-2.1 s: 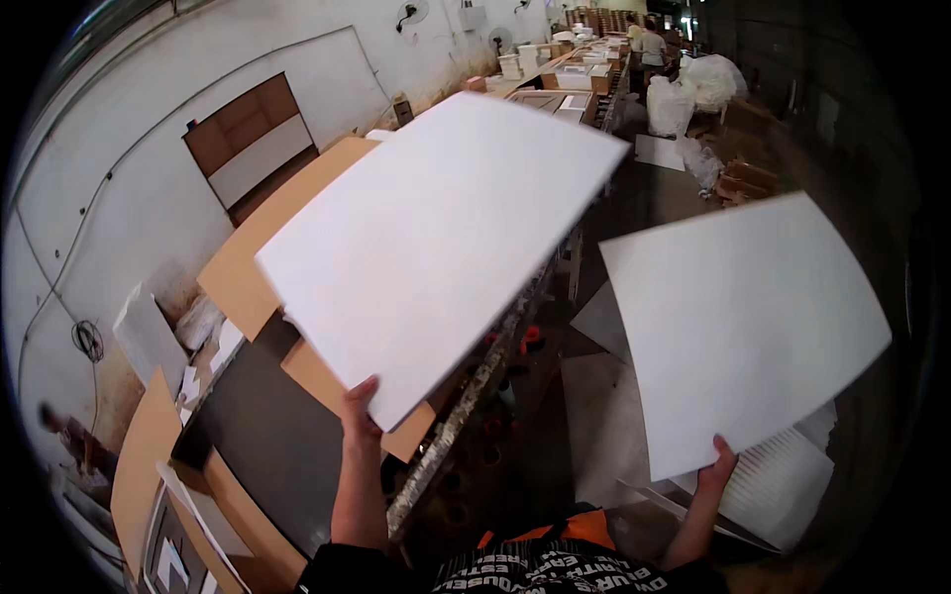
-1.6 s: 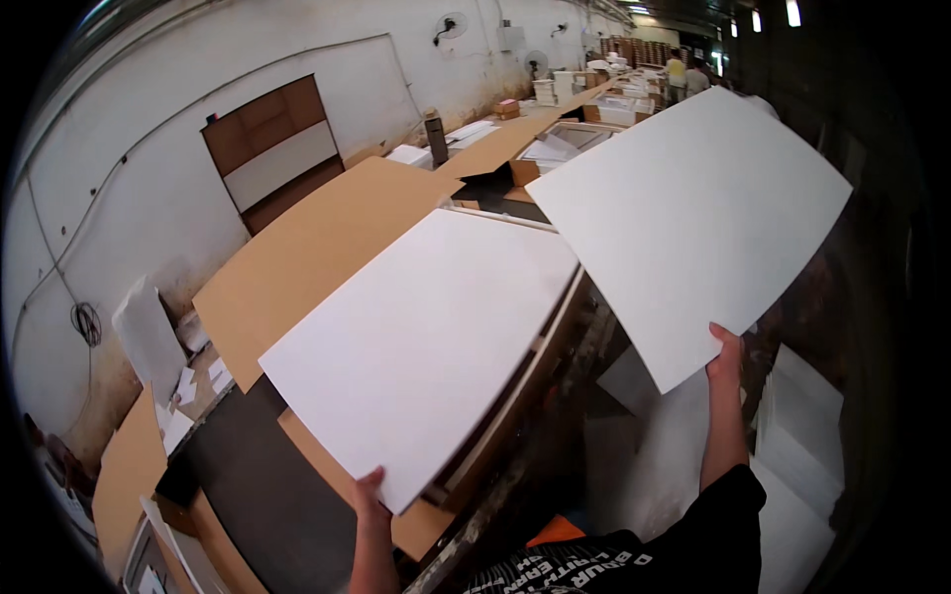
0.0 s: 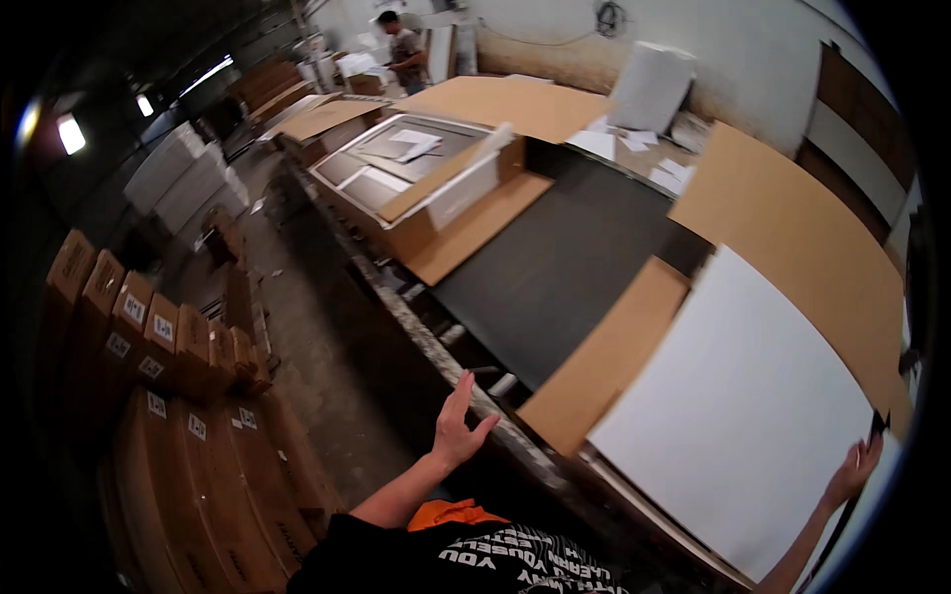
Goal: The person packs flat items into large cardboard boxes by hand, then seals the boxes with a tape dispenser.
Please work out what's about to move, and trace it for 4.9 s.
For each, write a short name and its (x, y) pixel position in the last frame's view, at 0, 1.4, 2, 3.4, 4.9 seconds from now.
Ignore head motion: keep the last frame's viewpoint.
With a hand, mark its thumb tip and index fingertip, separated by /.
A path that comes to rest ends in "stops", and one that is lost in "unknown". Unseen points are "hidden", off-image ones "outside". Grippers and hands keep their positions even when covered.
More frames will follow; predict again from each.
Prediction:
left hand: (495, 418)/(470, 376) (323, 313)/(331, 306) (369, 364)/(380, 360) (352, 368)/(363, 362) (262, 237)/(262, 237)
right hand: (862, 446)/(880, 436) (365, 301)/(369, 291) (421, 547)/(419, 560) (331, 108)/(336, 72) (318, 157)/(325, 154)

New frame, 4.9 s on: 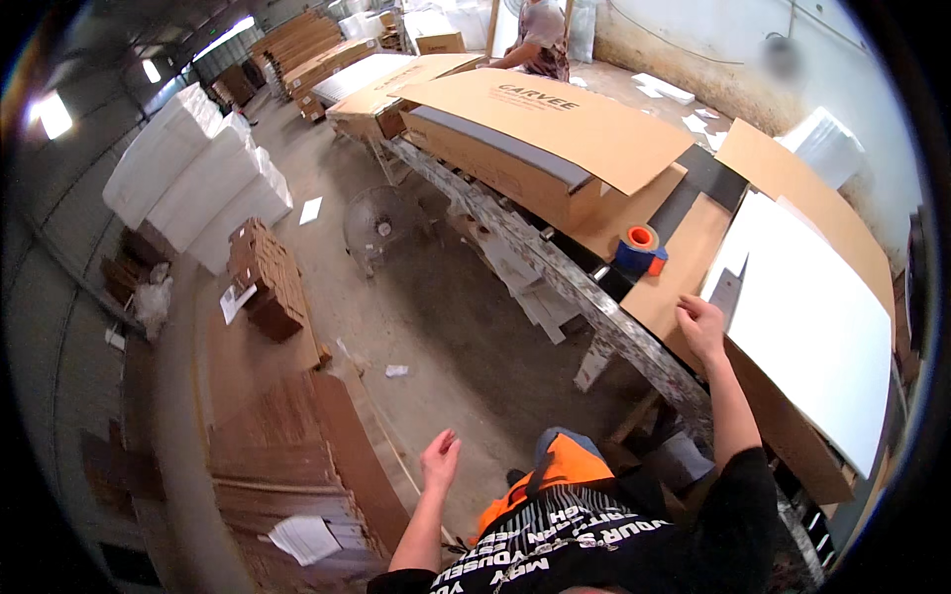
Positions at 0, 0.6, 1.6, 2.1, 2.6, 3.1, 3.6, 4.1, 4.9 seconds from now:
orange and blue tape dispenser: (639, 251) (649, 258) (645, 286) (645, 286) (645, 286) (645, 286) (651, 290) (580, 167) (533, 217)
large GARVEE cardboard box: (538, 134) (538, 134) (518, 135) (534, 149) (545, 153) (565, 148) (582, 157) (557, 132) (532, 130)
left hand: (460, 440)/(451, 429) (404, 323)/(401, 318) (434, 141)/(437, 137) (467, 163)/(474, 152) (441, 142)/(450, 133) (484, 177)/(522, 165) (487, 176)/(521, 163) (496, 179)/(530, 165) (497, 176)/(530, 161)
right hand: (680, 308)/(682, 294) (635, 284)/(649, 257) (541, 209)/(566, 201) (532, 180)/(547, 176) (523, 223)/(526, 226) (539, 184)/(547, 186) (641, 287)/(654, 314) (582, 187)/(614, 177) (522, 225)/(535, 233)

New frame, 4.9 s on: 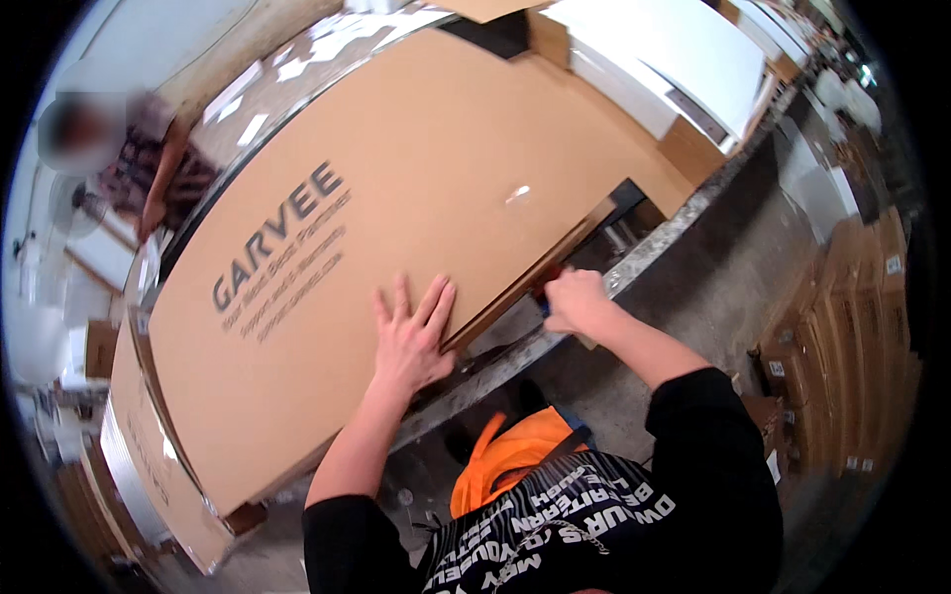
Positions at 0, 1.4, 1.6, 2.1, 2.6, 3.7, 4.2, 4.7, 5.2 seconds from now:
orange and blue tape dispenser: (565, 301) (444, 427) (303, 389) (395, 427) (363, 457) (374, 420) (598, 252) (663, 296) (422, 220)
large GARVEE cardboard box: (379, 260) (260, 374) (259, 371) (249, 396) (241, 405) (300, 355) (368, 295) (342, 305) (337, 283)
left hand: (449, 352)/(448, 284) (303, 462)/(264, 427) (304, 452)/(267, 421) (301, 459)/(274, 434) (287, 491)/(293, 489) (255, 484)/(246, 468) (430, 381)/(379, 339) (537, 293)/(496, 243) (435, 318)/(383, 307)
right hand: (558, 321)/(564, 304) (394, 468)/(385, 435) (248, 433)/(245, 409) (344, 486)/(343, 470) (326, 524)/(291, 526) (324, 510)/(314, 500) (624, 278)/(602, 262) (661, 323)/(644, 303) (417, 195)/(396, 183)

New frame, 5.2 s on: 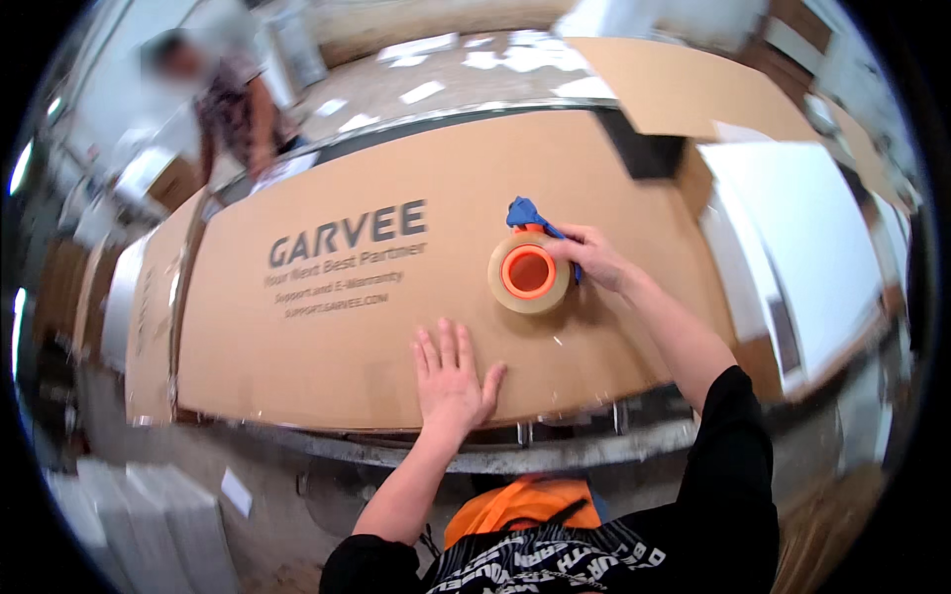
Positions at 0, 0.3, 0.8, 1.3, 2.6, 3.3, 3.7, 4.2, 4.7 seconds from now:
orange and blue tape dispenser: (530, 264) (510, 273) (510, 273) (510, 273) (510, 273) (322, 350) (474, 251) (581, 311) (584, 414)
large GARVEE cardboard box: (431, 282) (404, 300) (428, 319) (423, 360) (408, 350) (377, 319) (354, 316) (366, 327) (373, 330)
left hand: (499, 366)/(459, 328) (493, 383)/(451, 342) (467, 387)/(443, 347) (328, 431)/(308, 413) (421, 452)/(403, 413) (478, 440)/(471, 390) (489, 435)/(480, 380) (480, 435)/(474, 385) (478, 442)/(474, 396)
right hand: (550, 250)/(535, 226) (535, 135)/(550, 120) (553, 119)/(563, 120) (643, 229)/(649, 228) (625, 444)/(597, 428) (303, 385)/(360, 354) (445, 331)/(452, 300) (562, 377)/(571, 339) (538, 459)/(543, 444)

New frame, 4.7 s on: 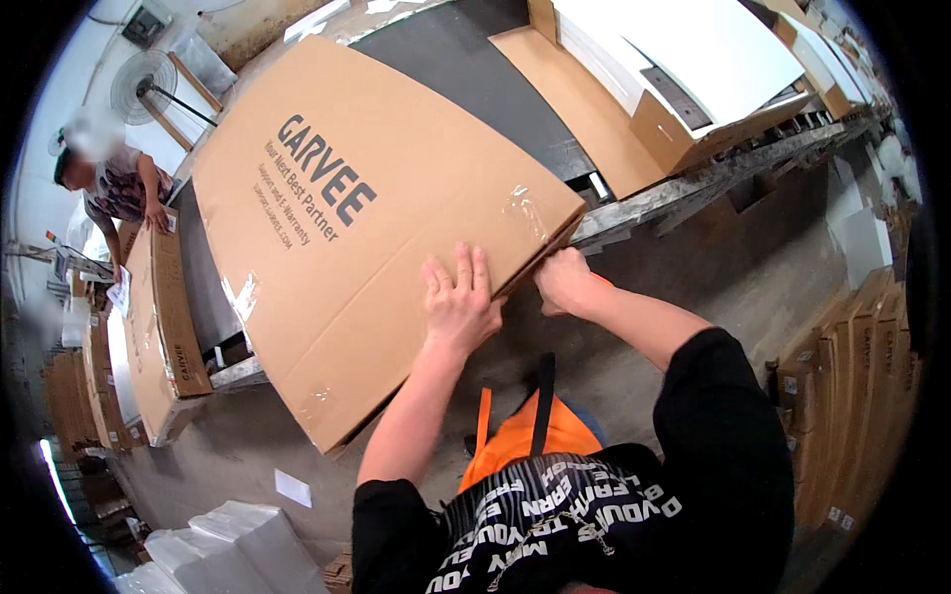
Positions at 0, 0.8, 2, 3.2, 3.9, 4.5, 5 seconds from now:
orange and blue tape dispenser: (580, 279) (464, 342) (518, 421) (298, 381) (290, 424) (334, 414) (344, 430)
large GARVEE cardboard box: (364, 230) (334, 245) (371, 207) (299, 283) (300, 317) (304, 322) (319, 284)
left hand: (493, 300)/(473, 251) (368, 418)/(333, 387) (390, 390)/(367, 339) (315, 449)/(344, 429) (309, 459)/(324, 426) (307, 449)/(316, 426) (337, 424)/(352, 391)
right hand: (554, 302)/(552, 288) (346, 423)/(357, 401) (541, 383)/(527, 342) (273, 427)/(283, 412) (285, 475)/(292, 452) (333, 475)/(340, 445) (346, 467)/(348, 452)

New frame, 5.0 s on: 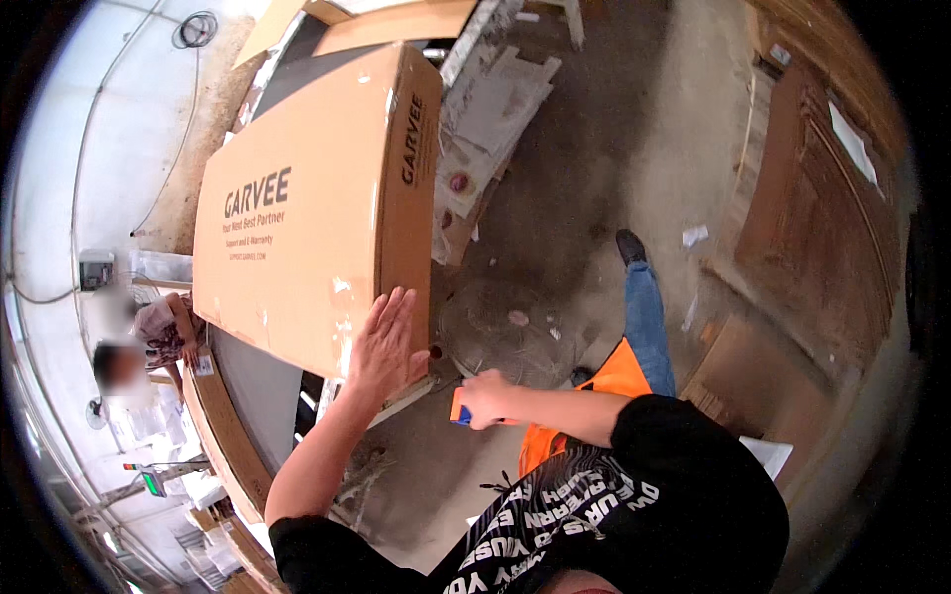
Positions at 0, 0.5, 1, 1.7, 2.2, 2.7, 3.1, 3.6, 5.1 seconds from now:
orange and blue tape dispenser: (475, 407) (579, 227) (439, 166) (554, 242) (422, 134) (457, 423) (372, 381) (304, 246) (304, 246)
large GARVEE cardboard box: (312, 215) (299, 218) (299, 127) (291, 163) (273, 234) (271, 355) (251, 331) (236, 281) (268, 331)
left hand: (425, 354)/(412, 302) (422, 134)/(382, 93) (425, 169)/(364, 151) (402, 175)/(344, 172) (374, 389)/(352, 396) (298, 477)/(299, 484) (378, 508)/(389, 514) (332, 443)/(351, 441) (366, 360)/(318, 381)
right hand: (483, 418)/(476, 403) (575, 194)/(560, 168) (416, 91)/(398, 112) (555, 185)/(512, 194) (396, 99)/(368, 107) (410, 455)/(382, 412) (328, 393)/(300, 382) (272, 153)/(284, 119) (277, 170)/(296, 147)

